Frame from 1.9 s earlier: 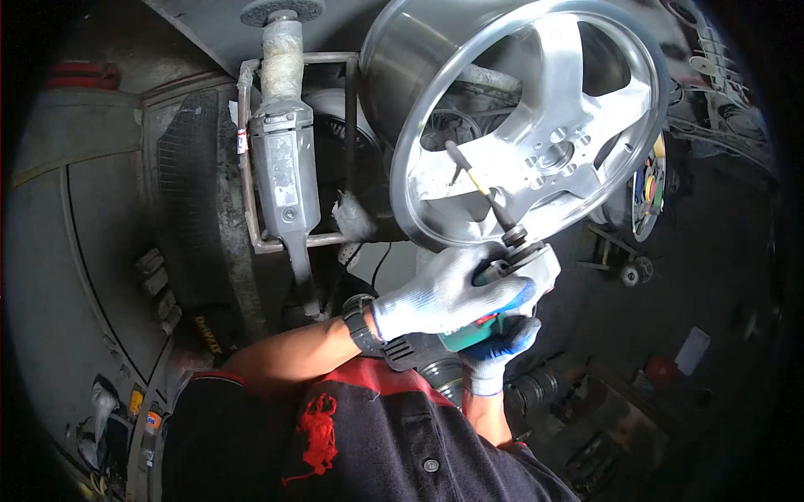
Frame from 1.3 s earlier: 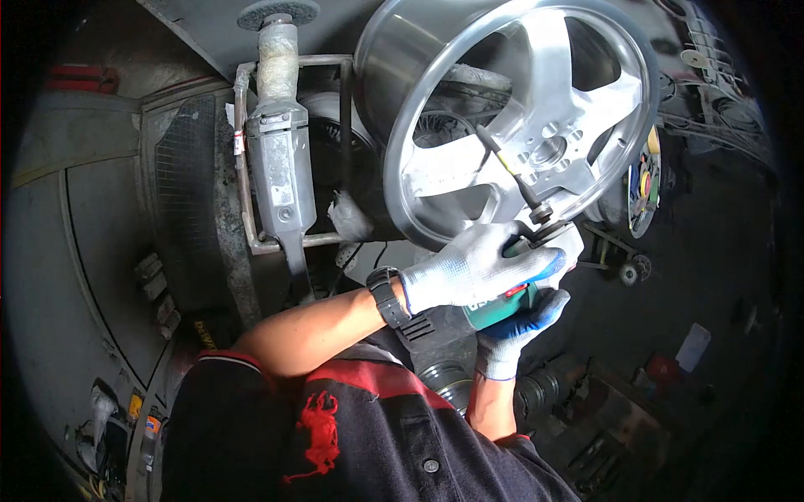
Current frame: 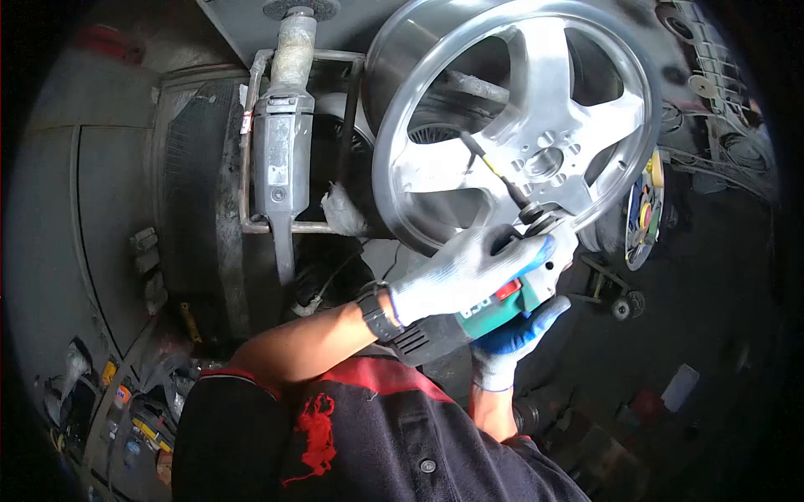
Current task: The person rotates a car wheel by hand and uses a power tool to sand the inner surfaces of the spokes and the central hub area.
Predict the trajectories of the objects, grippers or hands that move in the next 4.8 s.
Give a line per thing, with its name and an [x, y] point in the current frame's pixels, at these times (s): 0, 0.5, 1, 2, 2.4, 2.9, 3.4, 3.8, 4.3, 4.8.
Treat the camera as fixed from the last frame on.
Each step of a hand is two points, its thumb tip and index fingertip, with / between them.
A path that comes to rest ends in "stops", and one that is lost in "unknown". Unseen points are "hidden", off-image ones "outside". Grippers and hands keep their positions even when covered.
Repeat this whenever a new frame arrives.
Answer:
green and silver angle grinder with sanding bit: [518, 286] [540, 276] [523, 274] [477, 298] [519, 292] [493, 304] [547, 275] [484, 295] [499, 292] [484, 297]
left hand: [538, 244]/[529, 254] [557, 237]/[550, 240] [529, 234]/[538, 230] [485, 262]/[493, 249] [541, 257]/[534, 255] [522, 274]/[494, 266] [588, 255]/[541, 235] [524, 273]/[478, 256] [536, 277]/[494, 257] [515, 275]/[475, 258]
right hand: [571, 302]/[538, 241] [589, 291]/[561, 235] [561, 287]/[562, 239] [526, 316]/[501, 255] [561, 312]/[540, 253] [542, 305]/[524, 256] [592, 276]/[578, 232] [522, 282]/[501, 251] [537, 286]/[517, 254] [517, 286]/[499, 254]

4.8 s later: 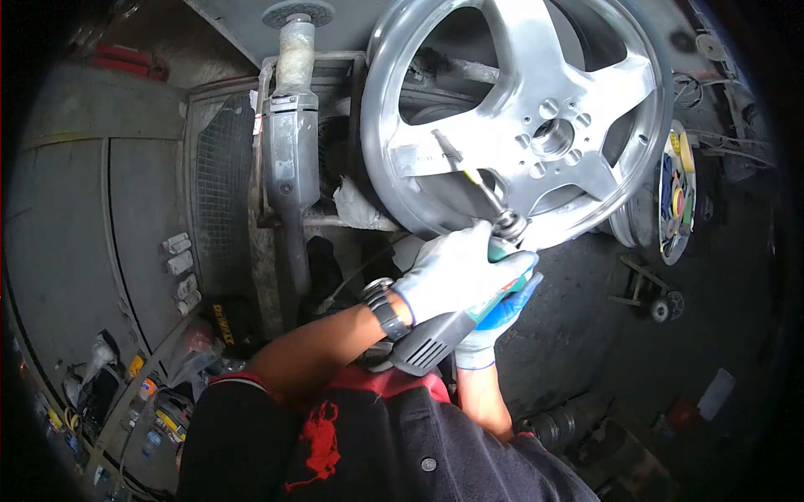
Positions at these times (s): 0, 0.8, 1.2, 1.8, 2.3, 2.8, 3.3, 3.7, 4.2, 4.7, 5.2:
green and silver angle grinder with sanding bit: [495, 286] [505, 289] [490, 292] [480, 295] [528, 278] [480, 292] [523, 286] [495, 297] [476, 303] [523, 284] [469, 301]
left hand: [525, 258]/[483, 244] [518, 270]/[494, 243] [492, 271]/[489, 245] [488, 273]/[473, 252] [546, 260]/[531, 237] [495, 270]/[475, 250] [540, 260]/[530, 246] [503, 271]/[509, 238] [487, 278]/[500, 241] [537, 261]/[534, 238] [483, 277]/[487, 240]
right hand: [534, 276]/[512, 239] [548, 296]/[520, 248] [543, 298]/[508, 245] [536, 296]/[494, 250] [574, 289]/[547, 238] [527, 284]/[492, 248] [577, 299]/[549, 240] [550, 302]/[526, 246] [521, 319]/[514, 259] [572, 303]/[555, 243] [525, 311]/[498, 253]

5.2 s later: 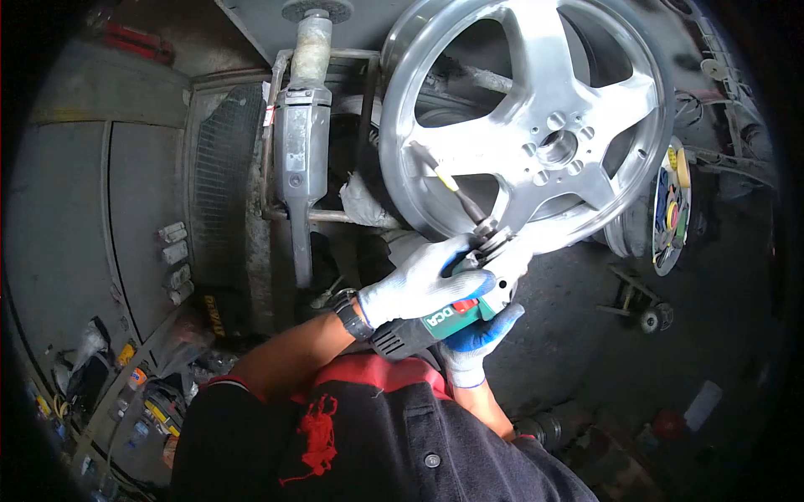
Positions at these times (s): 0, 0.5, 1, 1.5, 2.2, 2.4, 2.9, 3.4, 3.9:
green and silver angle grinder with sanding bit: [474, 299] [529, 284] [484, 297] [483, 294] [519, 279] [480, 299] [521, 278] [471, 297] [522, 273]
left hand: [490, 275]/[494, 241] [543, 257]/[547, 243] [490, 264]/[506, 235] [494, 261]/[510, 235] [530, 250]/[539, 226] [489, 271]/[508, 241] [531, 244]/[542, 230] [471, 262]/[490, 230] [530, 237]/[537, 218]
right hand: [526, 310]/[502, 254] [573, 302]/[568, 251] [527, 307]/[530, 256] [523, 310]/[540, 260] [558, 297]/[567, 257] [521, 317]/[532, 261] [562, 295]/[568, 255] [513, 310]/[531, 251] [561, 289]/[574, 248]

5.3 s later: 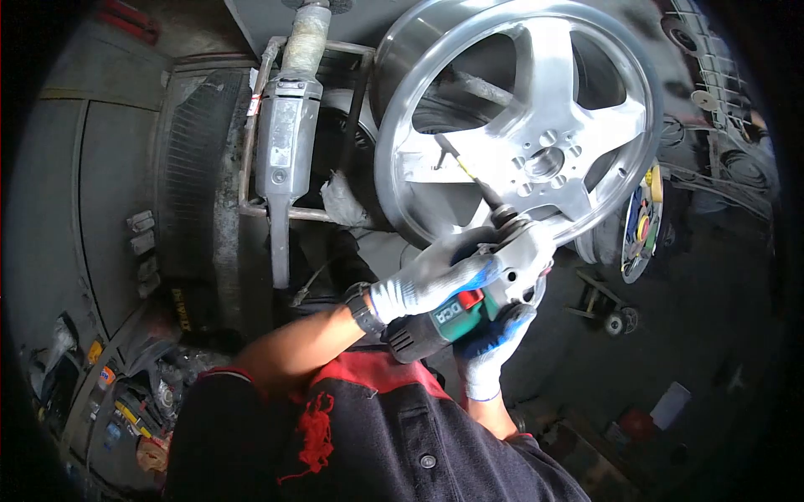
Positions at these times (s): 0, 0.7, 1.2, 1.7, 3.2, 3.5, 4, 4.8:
green and silver angle grinder with sanding bit: [485, 295] [463, 295] [464, 292] [514, 267] [475, 288] [486, 285] [478, 290] [506, 274]
left hand: [496, 261]/[502, 235] [468, 258]/[481, 228] [475, 254]/[489, 235] [518, 230]/[526, 218] [482, 254]/[492, 228] [495, 247]/[506, 235] [491, 251]/[502, 234] [517, 229]/[522, 214]
right hand: [528, 307]/[535, 254] [505, 306]/[513, 252] [510, 295]/[521, 252] [550, 280]/[560, 245] [510, 292]/[523, 257] [530, 292]/[535, 251] [524, 302]/[530, 247] [543, 278]/[551, 249]

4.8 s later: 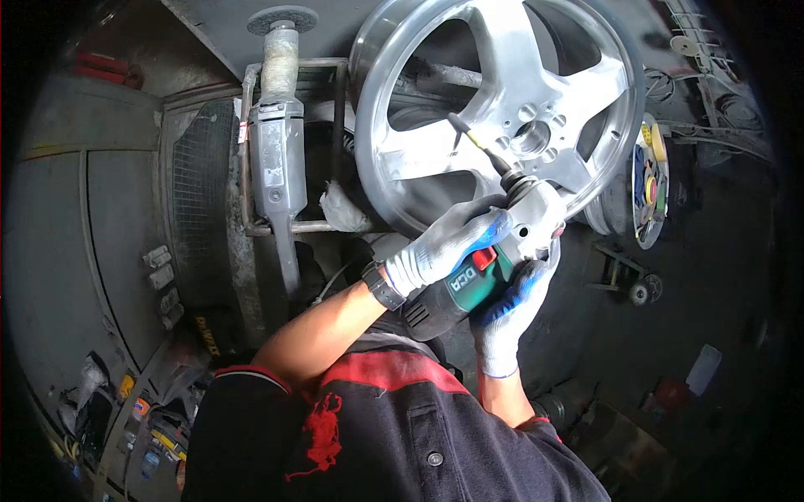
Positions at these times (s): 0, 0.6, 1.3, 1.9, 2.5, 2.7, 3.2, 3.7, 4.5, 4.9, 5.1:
green and silver angle grinder with sanding bit: [500, 256] [468, 269] [456, 274] [458, 275] [470, 272] [448, 288] [471, 279] [493, 269] [504, 267] [450, 297] [466, 294]
left hand: [501, 209]/[509, 193] [466, 229]/[479, 208] [450, 229]/[468, 204] [458, 232]/[473, 209] [472, 231]/[482, 211] [444, 244]/[462, 220] [478, 238]/[489, 218] [496, 232]/[505, 223] [509, 234]/[514, 218] [451, 259]/[463, 229] [470, 258]/[477, 232]
right hand: [536, 254]/[547, 224] [508, 275]/[516, 230] [491, 270]/[506, 226] [484, 272]/[510, 231] [511, 275]/[519, 231] [488, 288]/[496, 236] [511, 287]/[521, 239] [530, 280]/[539, 238] [541, 278]/[546, 235] [492, 303]/[494, 246] [509, 300]/[504, 239]

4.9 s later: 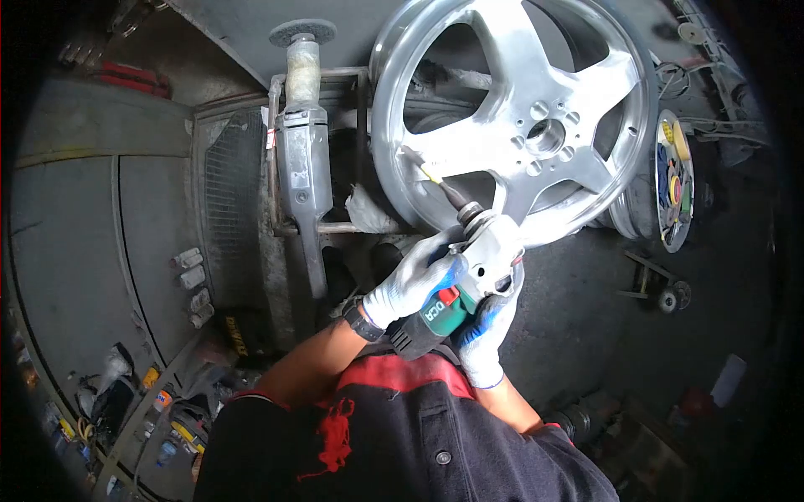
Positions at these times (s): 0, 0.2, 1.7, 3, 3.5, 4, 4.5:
green and silver angle grinder with sanding bit: [464, 292] [479, 289] [496, 280] [473, 285] [476, 283] [469, 283] [479, 263]
left hand: [463, 253]/[477, 226] [480, 251]/[491, 228] [515, 251]/[499, 242] [469, 244]/[484, 234] [467, 247]/[481, 223] [461, 246]/[475, 222] [472, 220]/[488, 217]
right hand: [503, 297]/[510, 243] [521, 294]/[519, 236] [543, 268]/[511, 235] [516, 282]/[512, 235] [524, 282]/[518, 238] [506, 288]/[515, 237] [516, 269]/[527, 230]

